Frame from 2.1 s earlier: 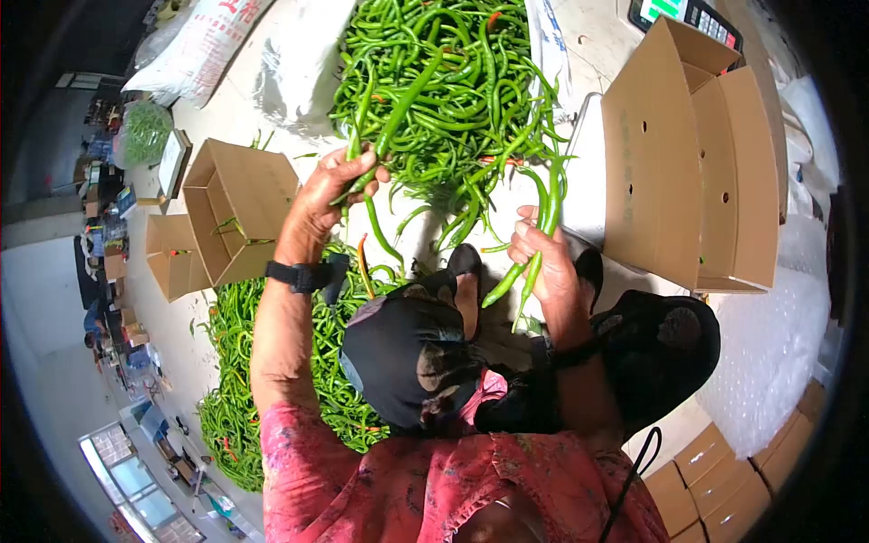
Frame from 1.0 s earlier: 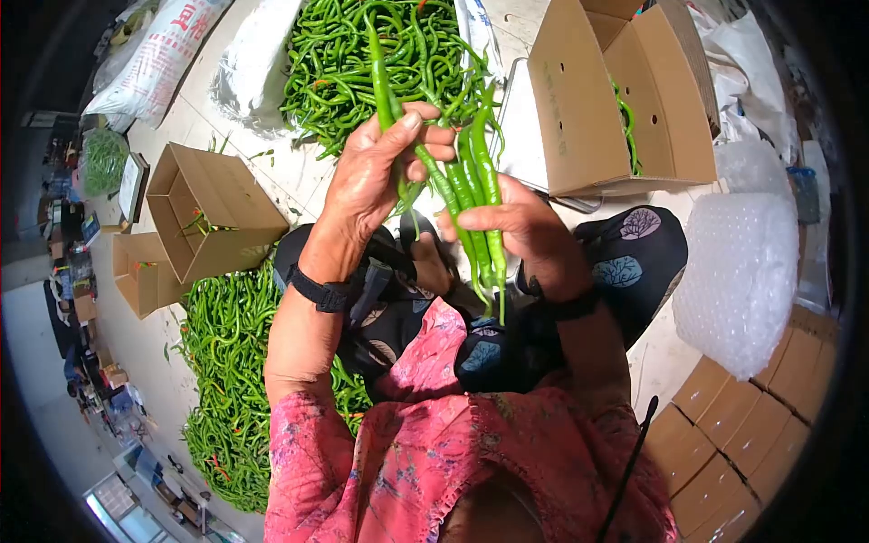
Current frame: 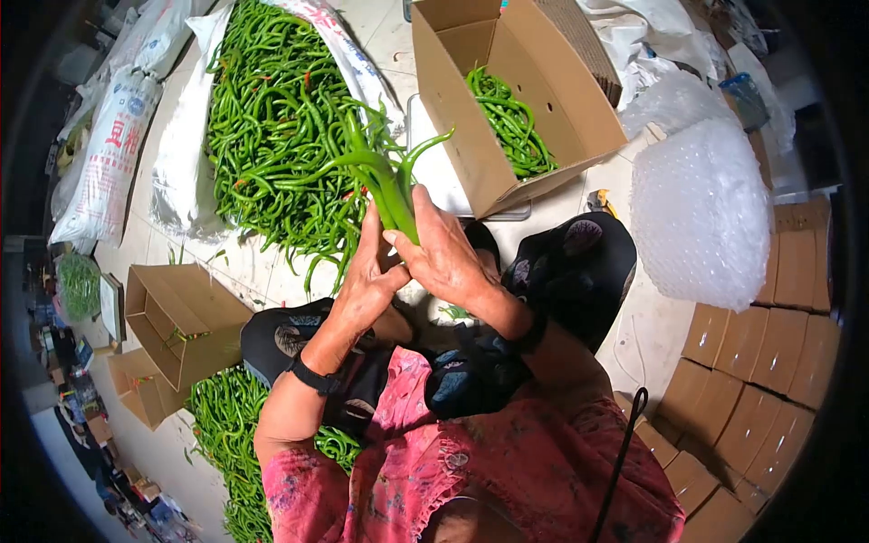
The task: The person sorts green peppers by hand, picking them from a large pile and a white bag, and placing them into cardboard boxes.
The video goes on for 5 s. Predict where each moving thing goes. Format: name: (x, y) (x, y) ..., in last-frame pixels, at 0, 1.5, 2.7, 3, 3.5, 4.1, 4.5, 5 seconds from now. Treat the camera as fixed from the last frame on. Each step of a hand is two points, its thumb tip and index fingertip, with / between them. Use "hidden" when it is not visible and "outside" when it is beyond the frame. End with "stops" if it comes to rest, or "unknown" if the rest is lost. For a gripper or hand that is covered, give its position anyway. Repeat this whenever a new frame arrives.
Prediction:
straight green pepper: hidden hidden (323, 244) (389, 221) (390, 218) (382, 233) (385, 232) (378, 235)
curved green pepper: hidden hidden hidden hidden hidden hidden (354, 219) (282, 275)
left hand: (416, 263)/(385, 195) (333, 274)/(334, 264) (323, 263)/(318, 253) (355, 264)/(355, 254) (331, 226)/(340, 225) (317, 239)/(306, 234) (352, 232)/(350, 226) (270, 281)/(274, 270)
right hand: (393, 233)/(405, 199) (368, 269)/(360, 269) (365, 264)/(362, 260) (379, 248)/(374, 249) (386, 236)/(384, 242) (379, 252)/(380, 258) (381, 252)/(382, 258) (377, 256)/(377, 267)

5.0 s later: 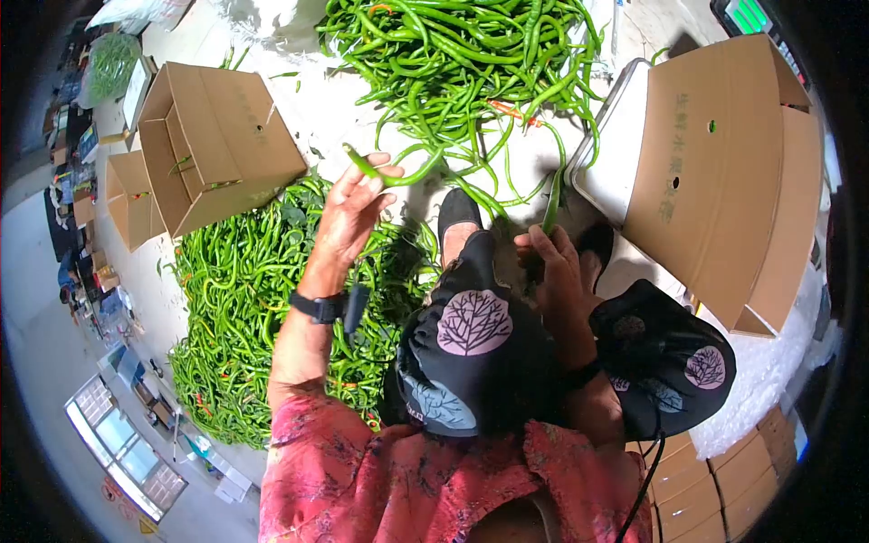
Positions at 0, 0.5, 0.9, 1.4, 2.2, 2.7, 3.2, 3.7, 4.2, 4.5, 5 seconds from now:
straight green pepper: (553, 208) (553, 212) (554, 211) (575, 214) (565, 217) (569, 218) (563, 218) (551, 221) stops
small green pepper: hidden hidden (433, 151) (412, 185) hidden hidden hidden hidden hidden hidden hidden
slender green pepper: (475, 194) (475, 194) (475, 194) (475, 194) (475, 194) (443, 223) (413, 249) hidden hidden hidden hidden
long orange pepper: (349, 203) (349, 203) (349, 203) (349, 203) (349, 203) (349, 203) (349, 203) (340, 208) (377, 330) (378, 340) (378, 340)
left hand: (376, 183)/(385, 162) (393, 216)/(400, 199) (453, 173)/(457, 162) (412, 211)/(408, 205) (475, 182)/(472, 159) (499, 202)/(504, 192) (384, 271)/(387, 264) (349, 246)/(338, 240) (349, 320)/(345, 318) (382, 148)/(381, 123) (458, 95)/(469, 66)
right hand: (537, 233)/(526, 242) (527, 236)/(529, 237) (535, 234)/(532, 237) (553, 232)/(549, 234) (548, 234)/(545, 235) (547, 237)/(545, 237) (547, 237)/(543, 236) (531, 252)/(531, 244) (530, 242)/(528, 242) (537, 238)/(536, 238) (531, 237)/(530, 234)

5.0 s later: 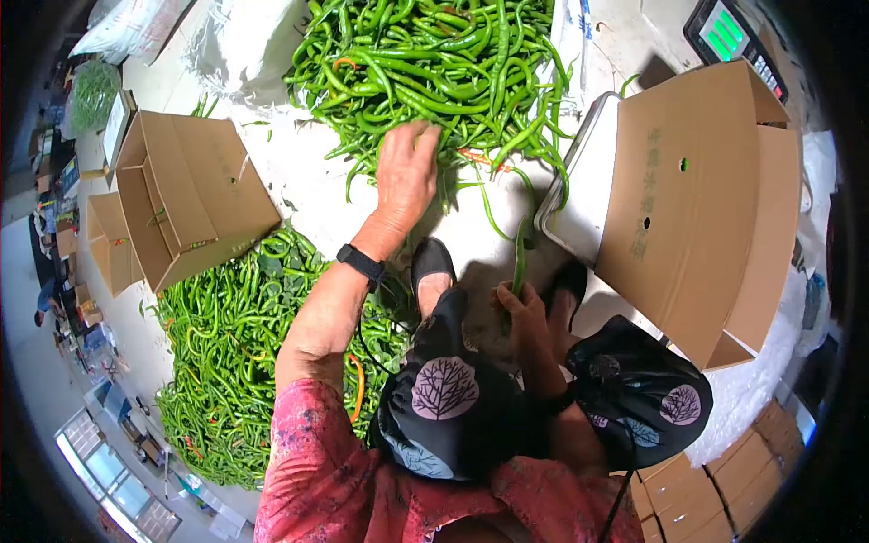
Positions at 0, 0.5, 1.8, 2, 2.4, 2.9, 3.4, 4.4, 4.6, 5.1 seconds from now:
straight green pepper: (519, 269) (519, 263) (503, 267) (503, 266) (505, 265) (502, 264) (504, 264) (504, 259) (503, 261) (494, 267)
bent green pepper: hidden hidden (335, 288) (300, 430) hidden hidden hidden hidden hidden hidden
curled green and orange pepper: (344, 62) (344, 62) (344, 62) (344, 62) (344, 62) (395, 95) (389, 158) (368, 85) (261, 137) (179, 233)
left hand: (423, 154)/(433, 125) (403, 111)/(414, 99) (334, 323)/(342, 308) (300, 395)/(303, 392) (354, 119)/(345, 75) (388, 111)/(400, 99) (432, 223)/(450, 201) (357, 116)/(368, 101) (262, 164)/(267, 153) (191, 258)/(191, 235)
right hand: (501, 290)/(501, 286) (501, 287)/(499, 286) (487, 294)/(485, 294) (487, 294)/(486, 293) (491, 293)/(489, 292) (489, 293)/(489, 289) (486, 290)/(485, 291) stops

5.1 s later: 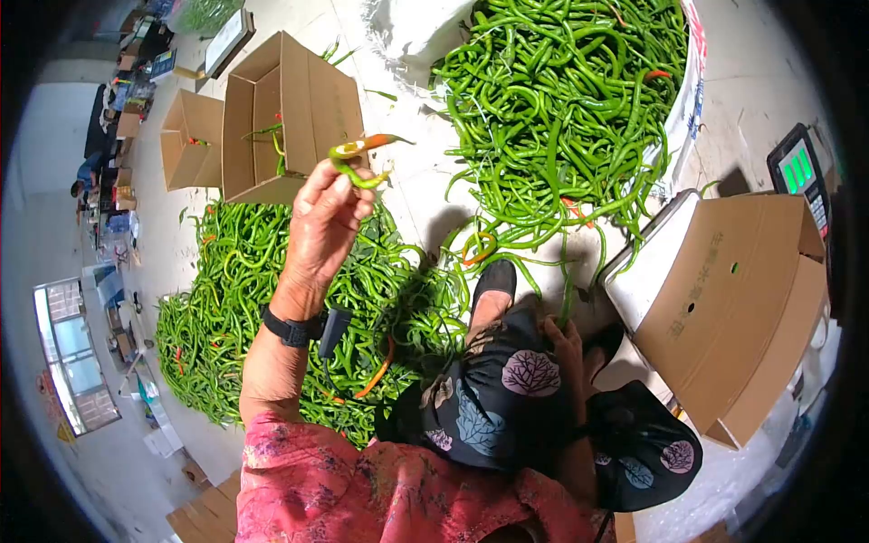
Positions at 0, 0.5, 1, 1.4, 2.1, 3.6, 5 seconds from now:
straight green pepper: (566, 299) (563, 308) (564, 308) (566, 306) (567, 313) (570, 311) (580, 311)
curled green and orange pepper: (350, 151) (329, 176) hidden hidden hidden hidden hidden
thin yellow-orange pepper: (479, 251) (479, 251) (479, 251) (459, 201) (293, 143) hidden hidden
left hand: (341, 179)/(346, 159) (314, 204)/(320, 174) (481, 266)/(471, 251) (443, 244)/(449, 235) (410, 238)/(416, 227) (315, 262)/(317, 254) (577, 232)/(579, 226)

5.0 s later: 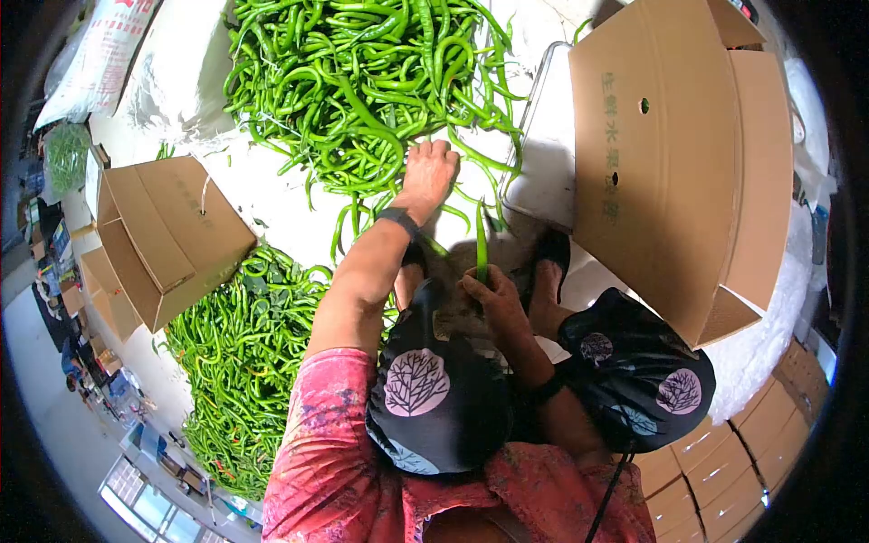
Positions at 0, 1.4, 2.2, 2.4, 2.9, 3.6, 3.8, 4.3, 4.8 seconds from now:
straight green pepper: (482, 252) (502, 253) (485, 255) (494, 246) (493, 243) (459, 253) (453, 255) (466, 245) (536, 233)
orange-red pepper: hidden (393, 220) (256, 395) (243, 413) stops
thick green pepper: hidden hidden hidden hidden (444, 153) (343, 214) (299, 224) (435, 271) (521, 254)
left hand: (445, 165)/(445, 157) (352, 269)/(372, 241) (338, 244)/(335, 227) (455, 110)/(448, 101) (456, 139)/(445, 143) (354, 315)/(348, 261) (339, 318)/(325, 290) (410, 313)/(400, 304) (455, 121)/(459, 112)
right hand: (466, 278)/(466, 277) (464, 280)/(467, 261) (465, 290)/(456, 288) (474, 278)/(465, 278) (477, 273)/(470, 277) (446, 283)/(438, 277) (441, 287)/(433, 281) (452, 289)/(443, 272) (508, 255)/(512, 246)

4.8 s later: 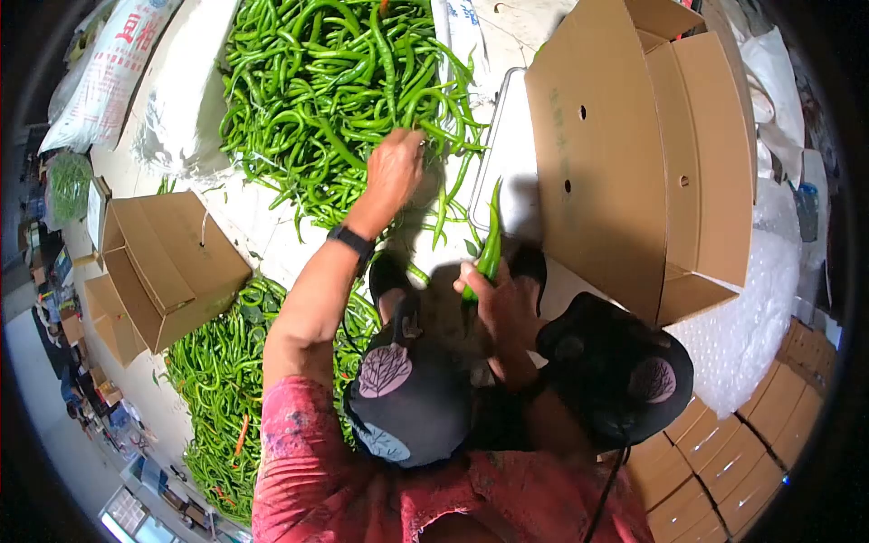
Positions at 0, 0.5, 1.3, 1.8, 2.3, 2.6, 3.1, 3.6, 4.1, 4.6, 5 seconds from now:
straight green pepper: (494, 244) (485, 241) (464, 236) (446, 237) (440, 282) (453, 307) (491, 356) (506, 395) (543, 396) (594, 394) (603, 447)
thick green pepper: (482, 265) (477, 248) (456, 244) (432, 252) (425, 289) (439, 318) (473, 373) (484, 408) (516, 413) (553, 418) (563, 461)
long curved green pepper: hidden (372, 43) (319, 179) (348, 226) (372, 261) (375, 304) (412, 339) (396, 389) (441, 415) (544, 406) (536, 461)
left hand: (417, 152)/(420, 143) (382, 65)/(367, 49) (310, 185)/(330, 167) (338, 229)/(349, 216) (361, 268)/(381, 243) (359, 307)/(381, 276) (410, 389)/(419, 343) (408, 413)/(415, 371) (448, 457)/(458, 367) (458, 444)/(472, 382) (455, 457)/(470, 410)
right hand: (469, 266)/(474, 259) (464, 266)/(466, 265) (446, 271)/(444, 264) (427, 268)/(419, 251) (405, 323)/(399, 289) (426, 358)/(413, 329) (443, 408)/(447, 373) (463, 442)/(456, 410) (491, 451)/(474, 394) (529, 440)/(524, 387) (524, 489)/(527, 454)

